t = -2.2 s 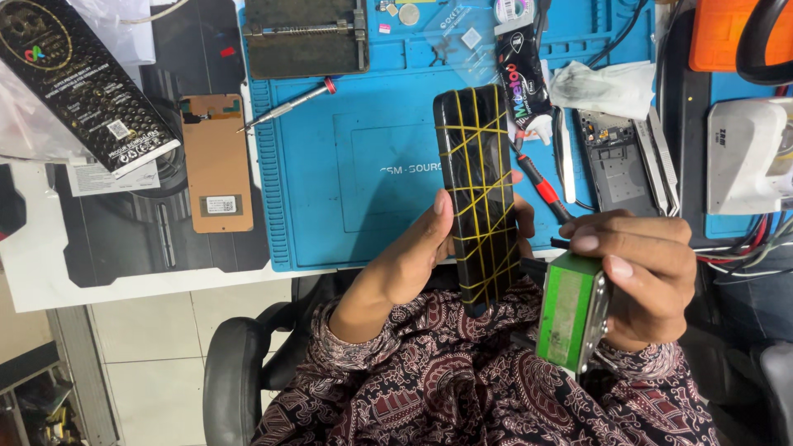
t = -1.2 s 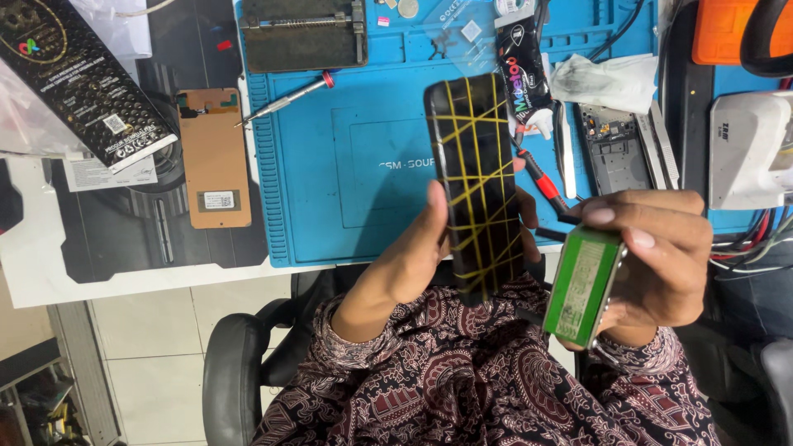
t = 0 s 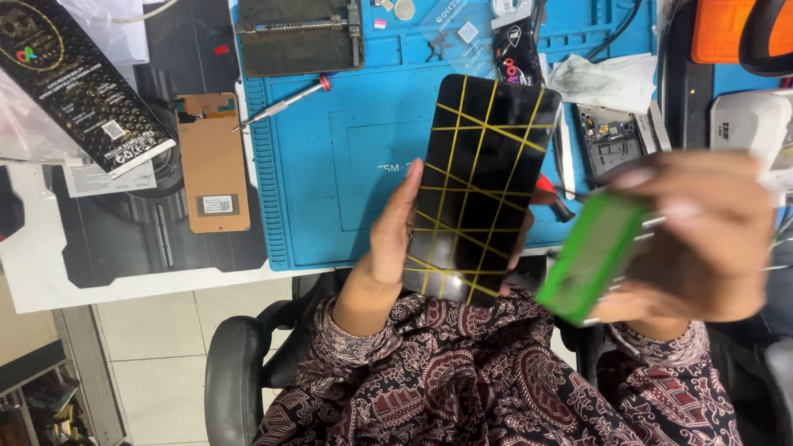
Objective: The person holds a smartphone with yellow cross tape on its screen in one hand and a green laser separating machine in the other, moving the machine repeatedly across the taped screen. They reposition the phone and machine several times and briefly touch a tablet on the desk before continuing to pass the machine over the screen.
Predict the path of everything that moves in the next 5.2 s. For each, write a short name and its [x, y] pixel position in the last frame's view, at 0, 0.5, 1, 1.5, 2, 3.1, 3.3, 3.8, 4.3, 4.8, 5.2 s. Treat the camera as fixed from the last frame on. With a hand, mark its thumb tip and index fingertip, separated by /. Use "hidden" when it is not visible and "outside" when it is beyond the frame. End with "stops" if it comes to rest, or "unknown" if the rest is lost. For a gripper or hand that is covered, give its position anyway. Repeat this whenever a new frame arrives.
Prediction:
black smartphone with yellow bands: [480, 190] [472, 178] [492, 170] [404, 131] [366, 132] [383, 122] [391, 120] [457, 156] [459, 174] [461, 173] [465, 177]
small green machine with fan and blue LED: [597, 256] [525, 306] [657, 255] [585, 183] [497, 201] [486, 226] [486, 224] hidden hidden hidden hidden
left hand: [417, 152]/[527, 187] [401, 151]/[502, 150] [419, 157]/[530, 142] [348, 134]/[429, 93] [326, 144]/[380, 83] [396, 130]/[407, 82] [379, 123]/[425, 76] [398, 128]/[510, 137] [404, 151]/[509, 153] [404, 155]/[509, 152] [413, 156]/[514, 149]
right hand: [554, 294]/[656, 212] [522, 353]/[553, 267] [609, 290]/[726, 189] [569, 221]/[631, 145] [484, 224]/[523, 167] [462, 256]/[503, 192] [492, 233]/[527, 169] [485, 251]/[522, 221] [513, 258]/[543, 253] [519, 258]/[544, 257] [485, 297]/[533, 262]

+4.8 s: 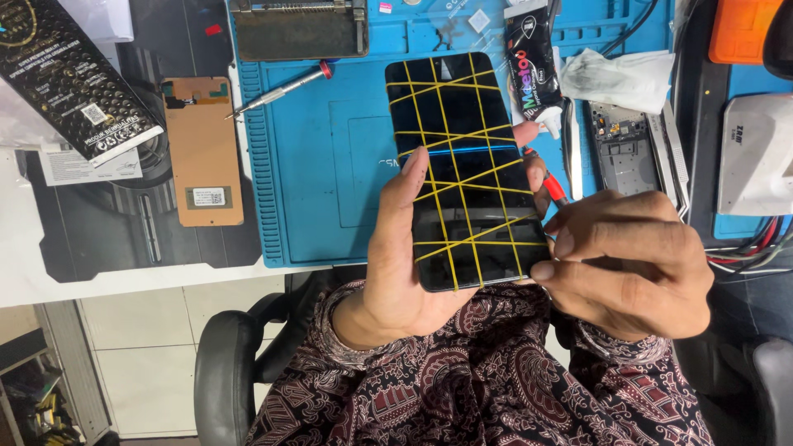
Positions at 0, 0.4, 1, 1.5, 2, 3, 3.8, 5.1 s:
black smartphone with yellow bands: [466, 171] [471, 176] [477, 176] [476, 178] [477, 179] [479, 178] [453, 150] [389, 110]
left hand: [408, 150]/[517, 149] [418, 152]/[521, 147] [427, 156]/[523, 158] [426, 159]/[521, 153] [431, 162]/[525, 159] [443, 165]/[521, 154] [426, 150]/[496, 126] [326, 152]/[443, 67]
right hand: [522, 259]/[549, 259] [487, 299]/[540, 266] [501, 290]/[528, 277] [504, 285]/[530, 273] [493, 283]/[527, 262] [478, 291]/[505, 270] [477, 300]/[560, 189] [465, 285]/[545, 210]

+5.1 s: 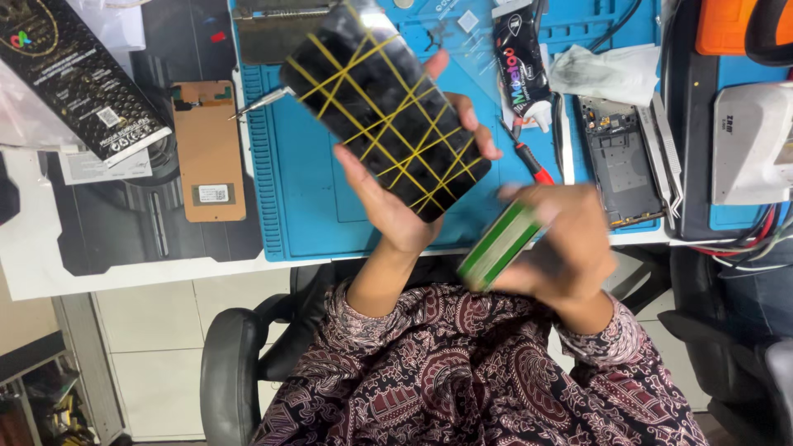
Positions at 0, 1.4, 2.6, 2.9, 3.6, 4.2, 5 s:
black smartphone with yellow bands: [385, 109] [423, 105] [424, 107] [423, 107] [436, 101] [439, 101] [435, 89]
small green machine with fan and blue LED: [502, 244] [474, 283] [560, 194] [481, 273] [547, 238] [594, 184] [502, 242]
left hand: [325, 150]/[438, 67] [356, 133]/[480, 75] [361, 133]/[481, 77] [359, 133]/[481, 76] [378, 115]/[486, 71] [380, 114]/[487, 73] [372, 99]/[483, 58]
right hand: [463, 281]/[537, 202] [462, 292]/[497, 266] [500, 222]/[614, 160] [466, 302]/[510, 235] [505, 283]/[596, 201] [536, 206]/[652, 145] [461, 267]/[538, 208]

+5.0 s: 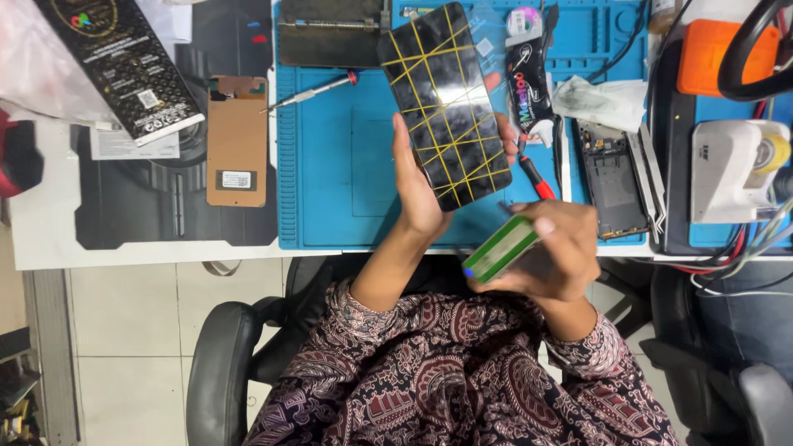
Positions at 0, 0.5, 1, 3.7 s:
black smartphone with yellow bands: [446, 107] [447, 94] [443, 85] [406, 114]
small green machine with fan and blue LED: [502, 249] [552, 223] [483, 242] [460, 157]
left hand: [389, 110]/[491, 83] [392, 92]/[492, 63] [395, 76]/[489, 51] [438, 164]/[447, 106]
right hand: [461, 273]/[538, 216] [493, 252]/[601, 199] [451, 262]/[518, 207] outside

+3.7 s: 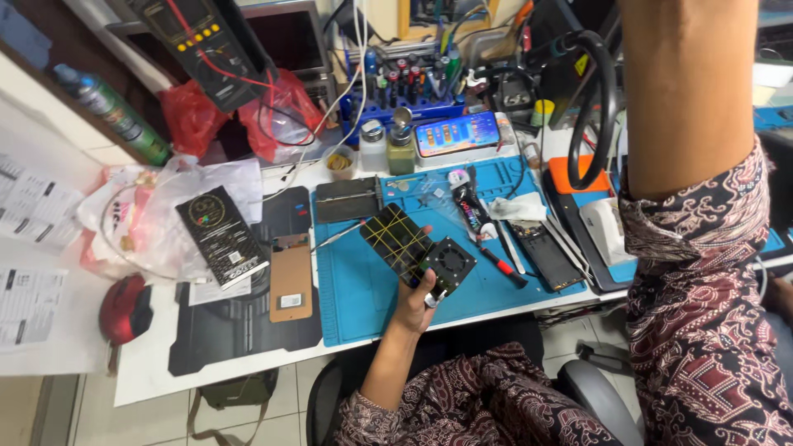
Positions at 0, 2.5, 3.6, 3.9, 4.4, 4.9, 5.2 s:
black smartphone with yellow bands: [399, 244] [389, 230] [419, 239] [411, 252] [402, 251] stops
small green machine with fan and blue LED: [446, 266] [449, 265] [555, 357] [567, 321] [559, 266] [533, 275] [490, 344]
left hand: [431, 273]/[427, 234] [433, 269]/[427, 220] [373, 251]/[445, 222] [369, 267]/[432, 231] [369, 271]/[420, 229] [373, 275]/[417, 231] [375, 275]/[419, 232]

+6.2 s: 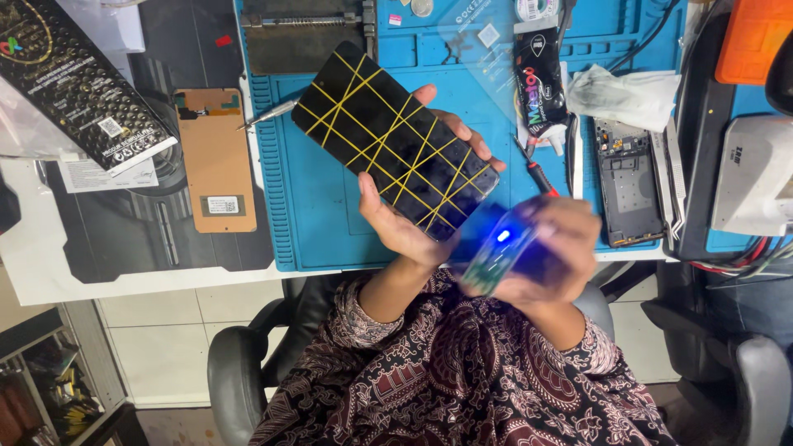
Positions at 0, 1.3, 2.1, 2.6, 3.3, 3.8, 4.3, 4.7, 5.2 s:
small green machine with fan and blue LED: [493, 250] [516, 246] [544, 228] [568, 216] [596, 208] [581, 212] [576, 207] [516, 271] [551, 242]
left hand: [357, 175]/[431, 100] [365, 186]/[435, 104] [375, 184]/[443, 104] [375, 184]/[445, 104] [377, 192]/[436, 106] [383, 195]/[434, 105] [386, 199]/[433, 105] stops
right hand: [466, 272]/[552, 220] [479, 279]/[561, 226] [487, 255]/[588, 208] [498, 245]/[609, 197] [555, 252]/[638, 179] [521, 250]/[622, 190] [528, 249]/[618, 181] [481, 282]/[569, 222] [507, 278]/[595, 209]

